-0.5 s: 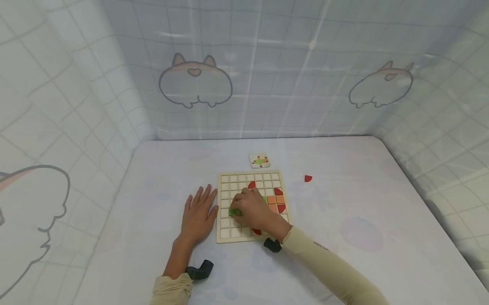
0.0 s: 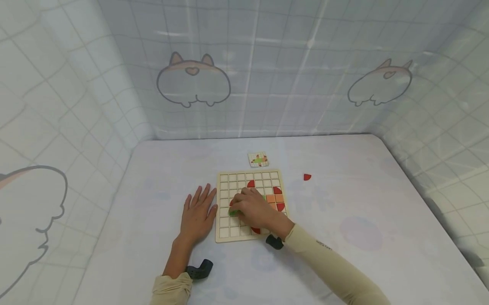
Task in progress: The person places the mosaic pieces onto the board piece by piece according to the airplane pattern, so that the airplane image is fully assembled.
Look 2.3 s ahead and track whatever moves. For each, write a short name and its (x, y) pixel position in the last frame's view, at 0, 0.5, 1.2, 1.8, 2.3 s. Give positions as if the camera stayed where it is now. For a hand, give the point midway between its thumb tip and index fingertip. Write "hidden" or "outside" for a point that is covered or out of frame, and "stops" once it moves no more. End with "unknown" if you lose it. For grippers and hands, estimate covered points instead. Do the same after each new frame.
red quarter-circle mosaic piece: (307, 177) (307, 177) (296, 179) (286, 180) (236, 197)
right hand: (226, 215) (263, 189) (298, 183) (278, 183) (229, 198)

